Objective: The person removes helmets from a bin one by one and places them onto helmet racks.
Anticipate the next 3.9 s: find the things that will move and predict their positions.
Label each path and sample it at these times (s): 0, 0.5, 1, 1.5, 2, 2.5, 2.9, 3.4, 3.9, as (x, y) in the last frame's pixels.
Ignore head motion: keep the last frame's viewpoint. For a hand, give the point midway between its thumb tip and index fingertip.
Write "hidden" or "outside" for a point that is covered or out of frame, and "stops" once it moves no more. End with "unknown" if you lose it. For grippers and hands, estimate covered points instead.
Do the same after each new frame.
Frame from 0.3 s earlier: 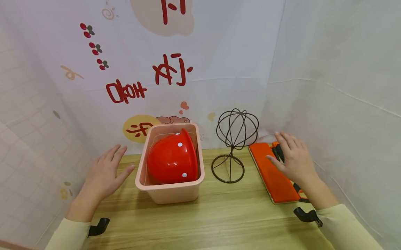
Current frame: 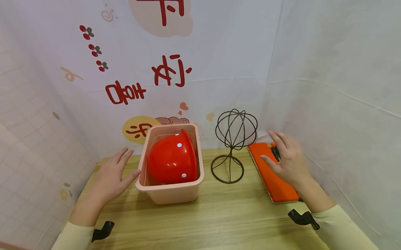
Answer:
red hard hat: (172, 158) (172, 158) (172, 158) (172, 158) (172, 158) (173, 159) (173, 158) (174, 159) (175, 143)
left hand: (135, 162) (144, 166) (149, 169) stops
right hand: (266, 145) (254, 149) (228, 152) (208, 153) (192, 155) (186, 156) (185, 153) (187, 154) (197, 143)

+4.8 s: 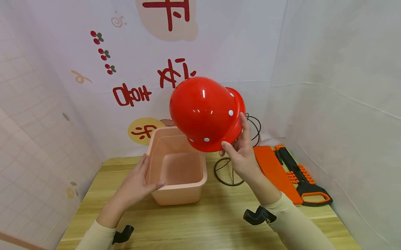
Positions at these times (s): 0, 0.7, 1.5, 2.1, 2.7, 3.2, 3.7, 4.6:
red hard hat: (207, 115) (235, 105) (241, 119) (239, 125) (239, 127) stops
right hand: (231, 128) (252, 123) (252, 138) (251, 146) (249, 151) (251, 154) (249, 155) (256, 152)

